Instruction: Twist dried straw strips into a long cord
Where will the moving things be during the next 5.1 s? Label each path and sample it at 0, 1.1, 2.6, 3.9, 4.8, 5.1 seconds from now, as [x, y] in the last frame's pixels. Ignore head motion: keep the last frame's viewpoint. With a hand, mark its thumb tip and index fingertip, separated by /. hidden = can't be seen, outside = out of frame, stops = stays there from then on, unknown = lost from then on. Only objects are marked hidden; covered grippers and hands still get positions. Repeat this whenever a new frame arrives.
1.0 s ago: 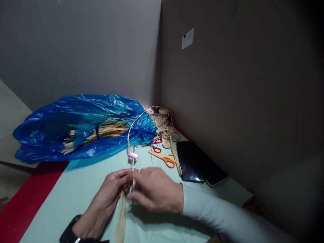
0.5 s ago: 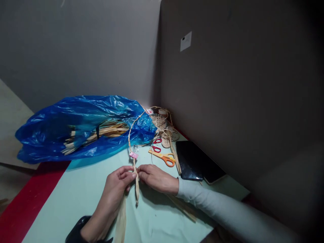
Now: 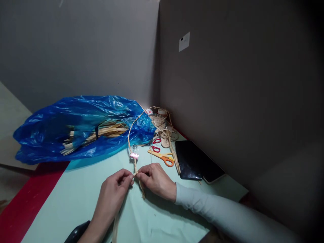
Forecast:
left hand: [135, 175]/[134, 181] [144, 172]/[143, 176] [141, 173]/[139, 177] [138, 173]/[135, 175] [141, 173]/[140, 173] [147, 177]/[147, 177]
right hand: [139, 175]/[143, 186] [137, 174]/[140, 180] [142, 185]/[141, 184] [136, 176]/[137, 178] [138, 172]/[141, 173] [139, 172]/[141, 174]

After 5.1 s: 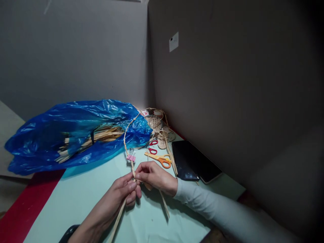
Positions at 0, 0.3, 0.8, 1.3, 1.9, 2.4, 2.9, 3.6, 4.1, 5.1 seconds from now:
dried straw strip: [171, 158] [171, 158] [171, 158] [171, 158] [171, 158] [171, 160] [177, 165] [168, 208] [163, 213] [164, 211]
left hand: [142, 181]/[143, 180] [141, 176]/[138, 183] [140, 177]/[134, 187] stops
right hand: [135, 176]/[137, 178] [138, 178]/[138, 174] [143, 179]/[141, 184] [138, 184]/[139, 186] [137, 184]/[139, 185] [167, 143]/[166, 139] [154, 142]/[153, 150] [142, 183]/[144, 189] [144, 185]/[146, 190] [136, 172]/[139, 175]

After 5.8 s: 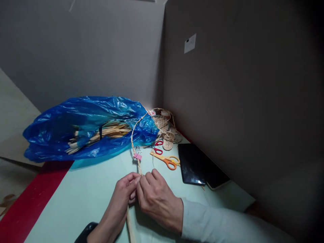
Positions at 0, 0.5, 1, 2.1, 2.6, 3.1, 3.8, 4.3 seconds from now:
dried straw strip: [171, 212] [173, 212] [166, 224] hidden hidden hidden hidden hidden
left hand: [144, 177]/[140, 183] [143, 177]/[141, 180] [144, 181]/[142, 183] [146, 202]/[145, 188] [149, 177]/[148, 180] [144, 183]/[141, 184] [144, 181]/[142, 185] [141, 181]/[138, 179]
right hand: [141, 191]/[142, 194] [138, 180]/[140, 185] [139, 182]/[140, 190] [138, 182]/[135, 185] [141, 179]/[136, 185] [145, 183]/[142, 180] [147, 193]/[143, 195] [137, 184]/[139, 189]

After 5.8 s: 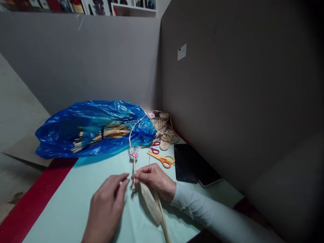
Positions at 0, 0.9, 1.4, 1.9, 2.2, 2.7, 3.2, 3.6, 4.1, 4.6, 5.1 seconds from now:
dried straw strip: hidden hidden hidden [114, 148] [129, 157] [126, 164] [119, 184] [119, 187] [114, 190] [120, 194] [126, 189]
left hand: [134, 182]/[135, 177] [139, 177]/[136, 174] unknown
right hand: [132, 175]/[134, 183] [135, 177]/[136, 184] [136, 177]/[137, 185] [136, 179]/[137, 187] [136, 176]/[138, 183] [133, 178]/[135, 185] [131, 175]/[132, 182] [132, 176]/[132, 184] [132, 179]/[135, 189] [131, 178]/[131, 187] [129, 178]/[130, 188]

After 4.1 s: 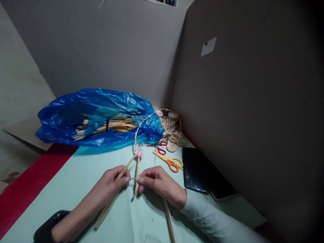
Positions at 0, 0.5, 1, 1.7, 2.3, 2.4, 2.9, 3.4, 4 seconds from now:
dried straw strip: [116, 189] [121, 195] [130, 190] [126, 200] [123, 210] [122, 211] [128, 201] [116, 204] [127, 214]
left hand: [134, 176]/[128, 182] [127, 187]/[126, 208] [133, 183]/[132, 204] [134, 183]/[138, 196] [140, 178]/[139, 192] [140, 181]/[137, 194] [134, 179]/[133, 194] [136, 205]/[145, 194] [149, 183]/[147, 182]
right hand: [137, 180]/[139, 191] [136, 178]/[135, 189] [135, 178]/[134, 190] [132, 181]/[136, 189] [138, 179]/[141, 190] [140, 179]/[140, 188] [138, 179]/[137, 188] [141, 180]/[138, 184] [142, 179]/[142, 185]

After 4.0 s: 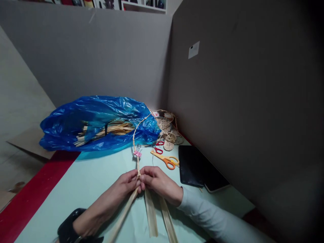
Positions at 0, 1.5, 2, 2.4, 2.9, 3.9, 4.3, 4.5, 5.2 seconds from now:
braided straw cord with pink clip: [138, 165] [131, 165] [133, 168] [134, 169] stops
left hand: [145, 180]/[144, 180] [136, 174]/[137, 178] [136, 176]/[134, 176] [134, 180]/[136, 176] [133, 194]/[138, 189] [143, 179]/[143, 180] [142, 180]/[137, 191] [143, 181]/[139, 186] [140, 185]/[137, 180]
right hand: [139, 178]/[139, 183] [139, 180]/[143, 180] [133, 182]/[139, 190] [135, 180]/[137, 195] [137, 180]/[132, 185] [138, 182]/[133, 193] [143, 189]/[142, 192] [140, 191]/[138, 193] [137, 181]/[137, 190]

